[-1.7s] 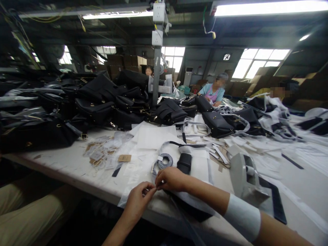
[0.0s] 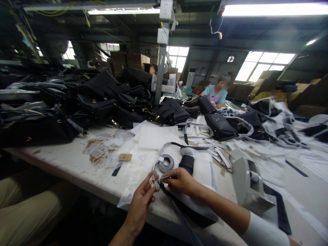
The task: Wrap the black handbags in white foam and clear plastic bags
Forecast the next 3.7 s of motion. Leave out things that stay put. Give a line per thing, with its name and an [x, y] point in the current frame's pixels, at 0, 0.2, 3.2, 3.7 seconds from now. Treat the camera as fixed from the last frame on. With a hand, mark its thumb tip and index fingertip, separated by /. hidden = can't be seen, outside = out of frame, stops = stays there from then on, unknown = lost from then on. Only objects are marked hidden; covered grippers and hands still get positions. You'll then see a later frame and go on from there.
foam-wrapped black handbag with coiled strap: [190, 184] [190, 184] [182, 187] [184, 184]
right hand: [162, 181]/[159, 182] [162, 184]/[161, 182] [208, 173]/[214, 165] [213, 176]/[217, 167]

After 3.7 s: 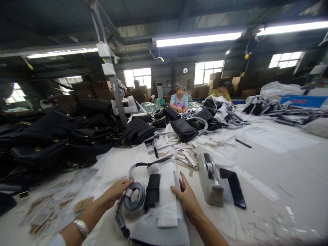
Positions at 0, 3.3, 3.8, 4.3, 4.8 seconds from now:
foam-wrapped black handbag with coiled strap: [158, 204] [281, 172] stops
black handbag with gold clasp: [183, 130] [180, 118] [151, 178] [152, 206] [152, 205]
left hand: [138, 177]/[135, 187] [182, 122]/[183, 123] [180, 201]/[176, 187] [127, 239]/[134, 226] [142, 182]/[148, 166]

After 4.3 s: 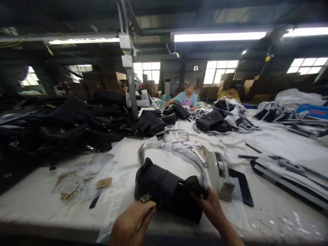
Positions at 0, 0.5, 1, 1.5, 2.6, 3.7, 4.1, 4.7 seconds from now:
black handbag with gold clasp: [170, 191] [172, 190] [173, 187] [171, 192] [163, 189] stops
left hand: [152, 214]/[158, 204] [164, 169]/[170, 156] [162, 167]/[165, 158] [156, 180]/[160, 174] [157, 203]/[159, 204] [161, 209]/[164, 211] stops
right hand: [191, 192]/[193, 184] [192, 202]/[189, 186] [204, 200]/[210, 177] [164, 171]/[155, 170] [150, 171]/[146, 172] unknown

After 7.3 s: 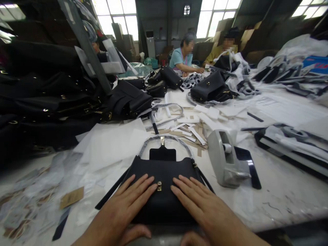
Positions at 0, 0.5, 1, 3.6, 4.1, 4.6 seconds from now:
white foam sheet: [117, 143] [117, 143] [117, 143] [117, 145] [116, 169] [171, 199]
left hand: [149, 230]/[157, 187] [140, 208]/[158, 204] [156, 232]/[168, 222] unknown
right hand: [182, 237]/[172, 188] [183, 206]/[167, 199] [189, 235]/[171, 210] [134, 136]/[137, 133] [143, 151]/[137, 151] outside/[159, 226]

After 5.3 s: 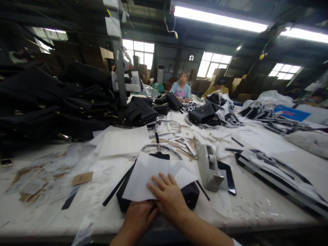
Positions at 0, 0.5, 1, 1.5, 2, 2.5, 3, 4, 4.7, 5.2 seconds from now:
white foam sheet: [156, 179] [159, 181] [159, 178] [156, 181] [158, 181] [158, 183] [157, 174] [148, 170] [147, 167] [149, 174]
left hand: [158, 205]/[158, 205] [150, 215]/[157, 211] [158, 206]/[162, 185] [157, 207]/[161, 184] [153, 211]/[162, 184] [155, 212]/[163, 189] [148, 187]/[152, 174] [142, 179]/[147, 169] [144, 180]/[148, 172] [149, 195]/[154, 181]
right hand: [155, 199]/[147, 184] [151, 209]/[149, 189] [167, 204]/[165, 189] [174, 194]/[172, 190] [181, 202]/[166, 191] [170, 212]/[165, 197] [170, 195]/[164, 189] [153, 180]/[156, 181] [157, 183]/[153, 181] [161, 207]/[161, 183]

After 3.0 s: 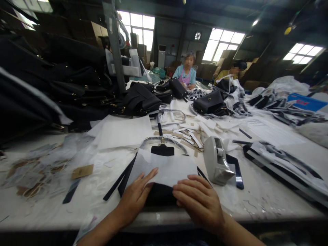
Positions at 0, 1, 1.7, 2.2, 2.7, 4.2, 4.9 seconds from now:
white foam sheet: [162, 171] [152, 165] [151, 162] [153, 169] hidden [165, 176] [164, 177]
left hand: [152, 183]/[157, 169] [146, 176]/[151, 164] [148, 176]/[152, 166] [153, 189]/[159, 176] unknown
right hand: [179, 196]/[173, 191] [158, 175]/[160, 175] [162, 180]/[158, 177] [167, 204]/[167, 179] [177, 203]/[175, 192] [174, 189]/[165, 175] [174, 193]/[164, 184]

